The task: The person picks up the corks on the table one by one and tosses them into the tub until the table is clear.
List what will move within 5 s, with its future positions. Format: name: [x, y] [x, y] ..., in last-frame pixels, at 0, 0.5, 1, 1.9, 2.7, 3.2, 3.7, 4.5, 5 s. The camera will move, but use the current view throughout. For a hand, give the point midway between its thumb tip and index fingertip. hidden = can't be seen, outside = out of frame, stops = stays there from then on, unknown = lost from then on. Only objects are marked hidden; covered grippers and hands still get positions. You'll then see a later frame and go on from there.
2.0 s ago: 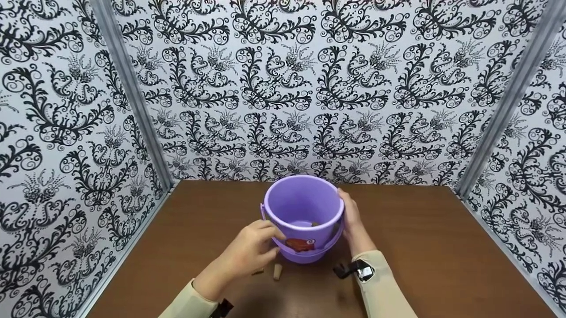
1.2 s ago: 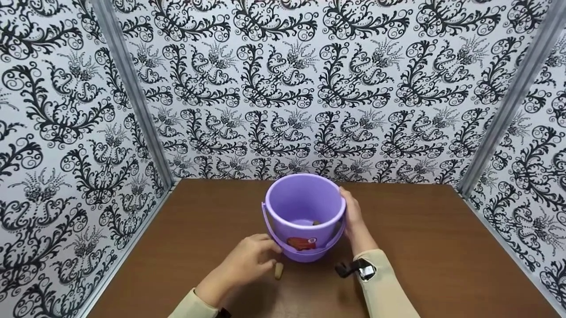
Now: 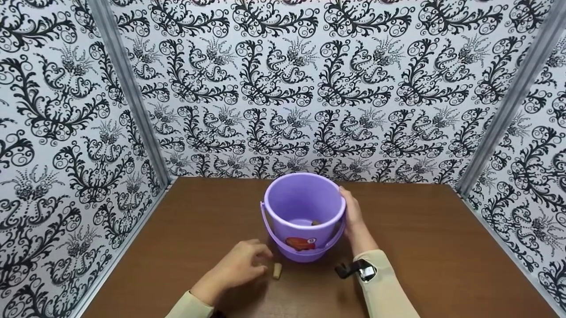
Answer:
small tan cork: hidden [258, 265] [258, 266] [258, 266] [257, 267] [256, 267] [256, 267] [253, 256] [257, 245]
left hand: [268, 265] [263, 269] [264, 272] [263, 271] [262, 273] [261, 272] [261, 272] [258, 261] [266, 248]

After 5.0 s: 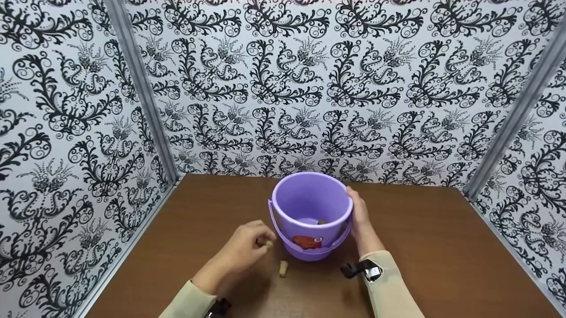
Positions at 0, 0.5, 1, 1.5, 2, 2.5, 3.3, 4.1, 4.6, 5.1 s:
small tan cork: [264, 242] [265, 224] [262, 214] [277, 208] [289, 198] [294, 193] [308, 192] [313, 192] [315, 189] [315, 201]
left hand: [273, 246] [272, 227] [271, 218] [285, 212] [298, 203] [303, 198] [318, 198] [323, 199] [325, 195] [322, 194]

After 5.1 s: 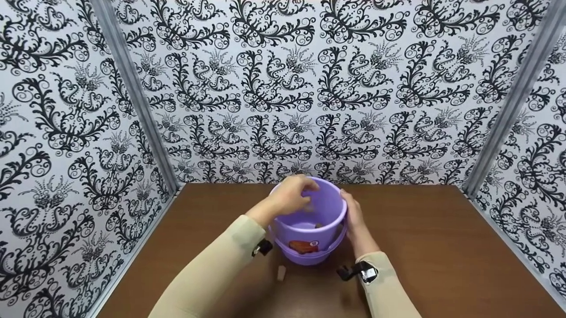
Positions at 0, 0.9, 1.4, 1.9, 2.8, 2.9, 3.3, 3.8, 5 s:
small tan cork: [310, 205] [311, 227] stops
left hand: [316, 198] [304, 216] [293, 237] [290, 260] [290, 277] [290, 275] [286, 273] [285, 271] [284, 282]

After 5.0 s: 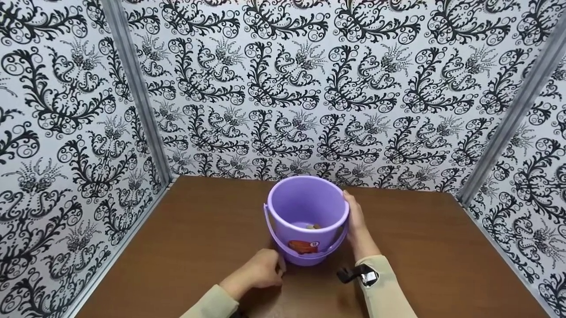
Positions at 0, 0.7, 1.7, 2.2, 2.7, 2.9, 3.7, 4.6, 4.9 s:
small tan cork: [279, 270] [277, 270] [257, 246] [253, 235] [254, 229] [256, 227] [261, 217] [275, 204] [280, 199]
left hand: [281, 282] [272, 277] [255, 255] [253, 242] [256, 236] [259, 234] [266, 222] [278, 209] [284, 203]

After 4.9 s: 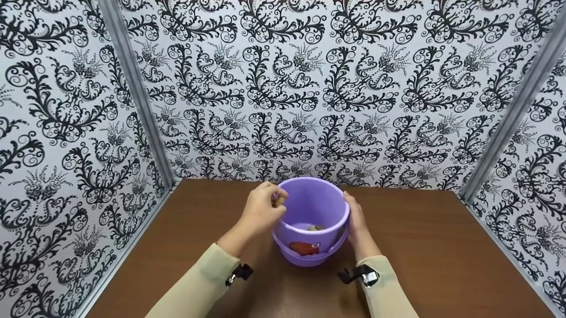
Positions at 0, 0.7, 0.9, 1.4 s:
small tan cork: [279, 201] [287, 194] [292, 191] [302, 191]
left hand: [284, 205] [291, 200] [297, 199] [307, 198]

